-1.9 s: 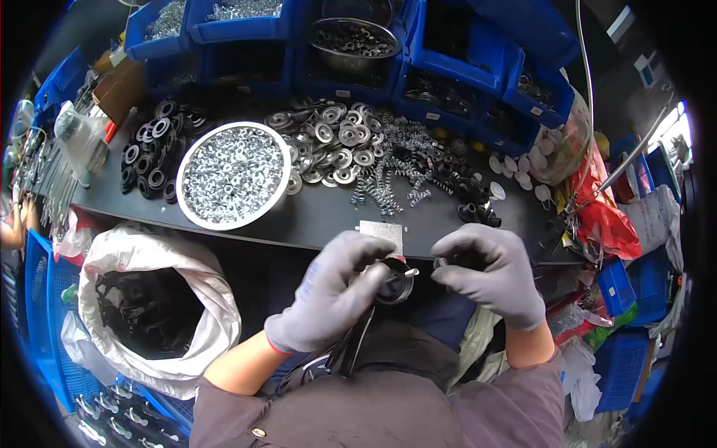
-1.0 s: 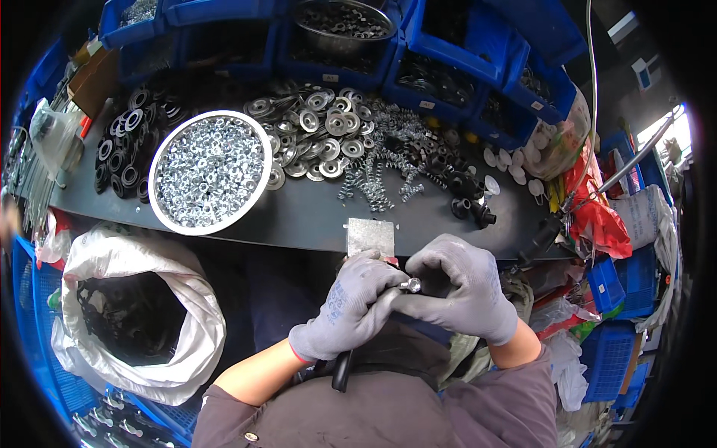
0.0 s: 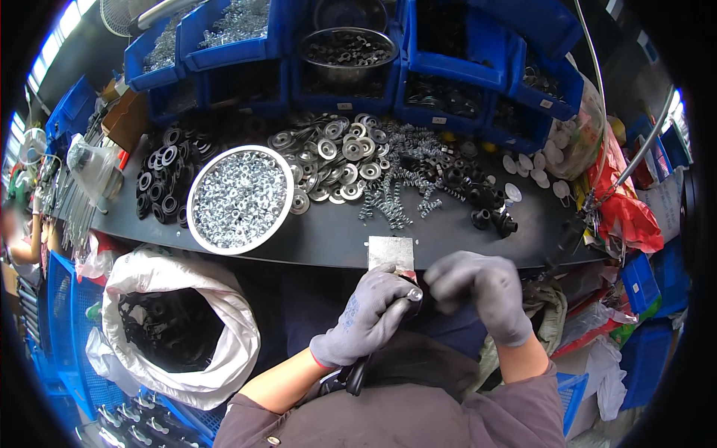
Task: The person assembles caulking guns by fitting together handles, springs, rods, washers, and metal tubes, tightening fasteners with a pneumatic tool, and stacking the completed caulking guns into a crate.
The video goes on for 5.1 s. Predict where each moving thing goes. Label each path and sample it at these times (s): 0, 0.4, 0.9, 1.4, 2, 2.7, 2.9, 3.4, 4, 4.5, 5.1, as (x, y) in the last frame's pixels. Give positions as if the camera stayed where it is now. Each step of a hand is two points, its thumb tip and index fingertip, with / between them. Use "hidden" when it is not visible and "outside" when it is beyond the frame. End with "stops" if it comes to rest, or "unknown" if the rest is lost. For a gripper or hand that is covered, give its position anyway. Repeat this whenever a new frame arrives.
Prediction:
small steel nut: (416, 295) (411, 295) (406, 301) (405, 303) (364, 302) hidden hidden hidden hidden hidden hidden
white plastic plunger disc: (513, 193) (513, 193) (513, 193) (513, 193) (513, 193) (505, 189) (528, 191) (448, 239) (455, 240) (463, 241) (411, 299)
left hand: (406, 302)/(417, 298) (408, 301)/(416, 298) (418, 315)/(415, 302) (390, 308)/(397, 282) (314, 150)/(310, 148) (410, 282)/(402, 277) (414, 281)/(405, 274) (288, 197)/(284, 180) (243, 196)/(237, 195) (227, 206)/(227, 198) (352, 282)/(372, 268)
right hand: (472, 275)/(439, 294) (497, 267)/(459, 294) (469, 267)/(422, 288) (497, 233)/(470, 269) (441, 252)/(448, 266) (506, 186)/(513, 181) (533, 189)/(532, 187) (452, 236)/(451, 221) (447, 259)/(439, 231) (458, 252)/(460, 226) (411, 326)/(413, 272)

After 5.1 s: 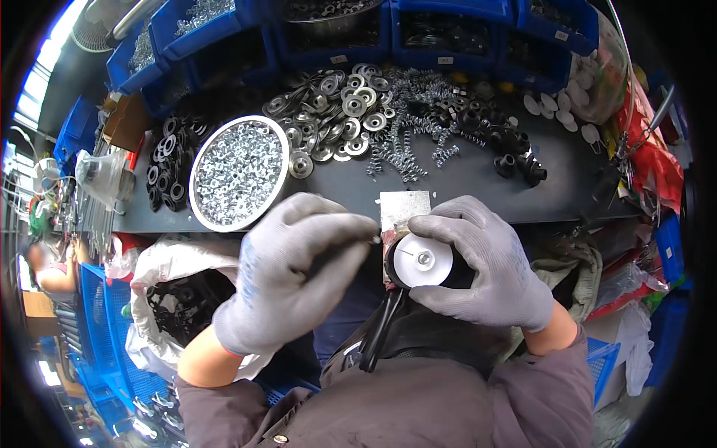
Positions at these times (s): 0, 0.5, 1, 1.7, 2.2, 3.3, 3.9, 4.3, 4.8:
black caulking gun frame with rod: (395, 272) (395, 272) (395, 272) (395, 272) (395, 272) (397, 271) (402, 266) (397, 267) (432, 260)
white plastic plunger disc: (422, 260) (426, 258) (420, 259) (432, 259) (420, 260) (426, 258) (432, 255) (426, 255) (474, 254)
small steel nut: (375, 237) (400, 249) (422, 259) hidden hidden (428, 257) (434, 256) (427, 253) (477, 254)
left hand: (347, 245)/(366, 228) (389, 274)/(424, 261) (383, 297)/(366, 231) (415, 278)/(426, 251) (400, 288)/(426, 257) (423, 276)/(434, 248) (422, 267)/(429, 246) (417, 268)/(426, 249) (390, 245)/(389, 239)
right hand: (423, 292)/(418, 229) (423, 289)/(413, 223) (477, 252)/(469, 193) (425, 292)/(427, 223) (429, 293)/(425, 222) (507, 228)/(465, 216) (523, 212)/(476, 243) (484, 256)/(436, 233) (406, 298)/(409, 218)

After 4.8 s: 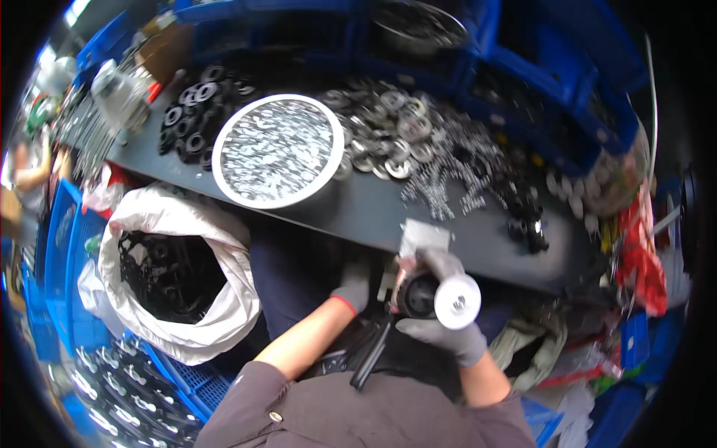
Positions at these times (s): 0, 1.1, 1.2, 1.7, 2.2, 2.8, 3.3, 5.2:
black caulking gun frame with rod: (417, 297) (463, 260) (458, 256) (469, 253) (459, 263) (448, 274) (434, 291) (372, 242)
white plastic plunger disc: (457, 302) (589, 235) (578, 220) (576, 219) (543, 252) (563, 267) (551, 292) (316, 76)
left hand: (374, 271)/(373, 264) (417, 260)/(414, 250) (420, 251)/(417, 241) (415, 261)/(414, 249) (431, 257)/(431, 243) (427, 261)/(430, 242) (441, 282)/(454, 260) (350, 359)/(355, 372)
right hand: (399, 328)/(426, 256) (423, 302)/(441, 253) (420, 298)/(438, 252) (500, 371)/(520, 357) (519, 248)/(524, 222) (577, 298)/(564, 233) (544, 359)/(572, 255) (578, 391)/(591, 384)

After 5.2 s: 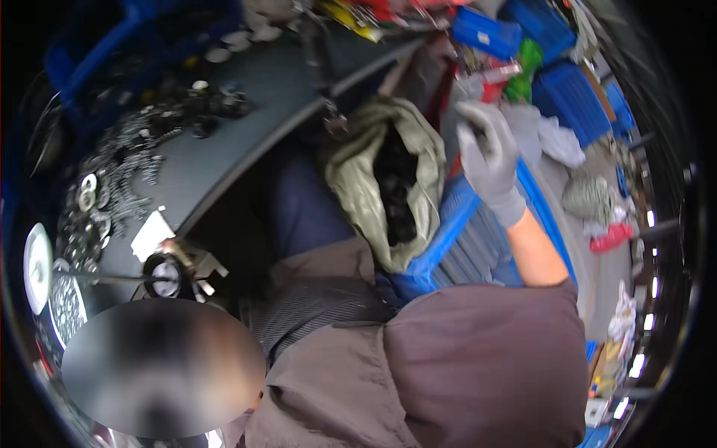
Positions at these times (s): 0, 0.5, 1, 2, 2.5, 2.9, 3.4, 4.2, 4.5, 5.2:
black caulking gun frame with rod: (166, 277) (159, 284) (152, 291) (190, 261) (193, 271) (157, 356) (120, 398) (139, 405) (131, 408) (143, 425)
white plastic plunger disc: (38, 269) (37, 279) (36, 290) (135, 219) hidden hidden hidden hidden hidden hidden
silver metal tube: hidden hidden (503, 243) hidden (49, 129) (72, 152) (202, 234) (130, 296) (165, 270) (198, 376)
left hand: (266, 348)/(284, 348) (150, 308)/(162, 310) (139, 317)/(137, 303) (213, 275)/(160, 246) (212, 288)/(158, 246) (164, 345)/(143, 309) (156, 384)/(110, 382) (152, 381)/(112, 375) (156, 382)/(111, 377) (170, 406)/(129, 389)
right hand: (456, 134)/(457, 113) (454, 289)/(462, 277) (496, 250)/(499, 246) (42, 307)/(18, 258) (115, 287)/(92, 226) (102, 341)/(82, 313) (360, 135)/(359, 133) (291, 172)/(301, 131) (404, 102)/(368, 79) (485, 287)/(372, 117)

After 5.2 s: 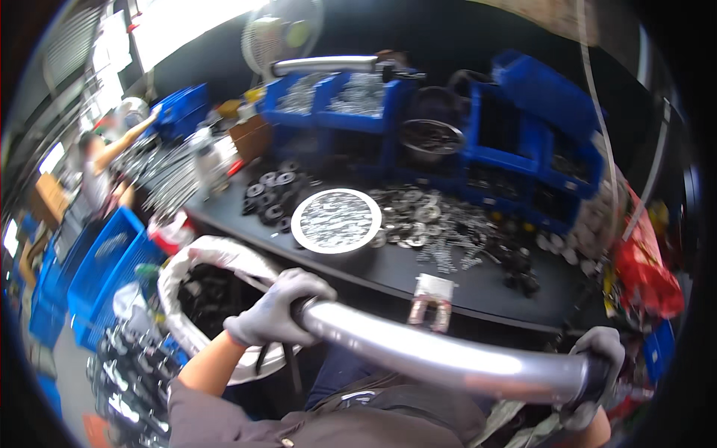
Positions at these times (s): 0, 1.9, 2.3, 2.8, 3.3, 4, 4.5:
black caulking gun frame with rod: (300, 314) (300, 306) (302, 304) (261, 259) (310, 267) (349, 254) (333, 243)
silver metal tube: (448, 361) (421, 337) (428, 307) (252, 127) (221, 193) (269, 172) (256, 172)
black plastic end cap: (594, 379) hidden (564, 305) (422, 248) (153, 142) (220, 115) (211, 127)
left hand: (320, 336)/(329, 299) (316, 323)/(323, 283) (322, 311)/(324, 275) (274, 259)/(268, 213) (264, 223)/(284, 214) (322, 213)/(333, 212) (302, 200)/(311, 206)

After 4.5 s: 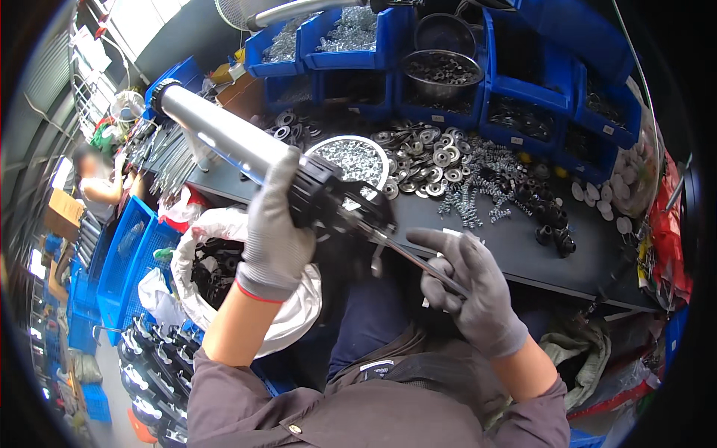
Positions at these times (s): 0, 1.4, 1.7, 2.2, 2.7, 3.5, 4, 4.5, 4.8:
black caulking gun frame with rod: (330, 204) hidden hidden (86, 344) (73, 332) (83, 335) (103, 338) (111, 331) (111, 331)
silver metal tube: (227, 132) hidden hidden hidden hidden hidden hidden (100, 362) (100, 362)
right hand: (461, 232)/(413, 243) (426, 335)/(430, 337) (429, 336)/(424, 335) (442, 322)/(436, 306) (446, 329)/(442, 316) (440, 327)/(437, 317) (438, 327)/(436, 320) (445, 320)/(444, 315) (466, 331)/(467, 318)

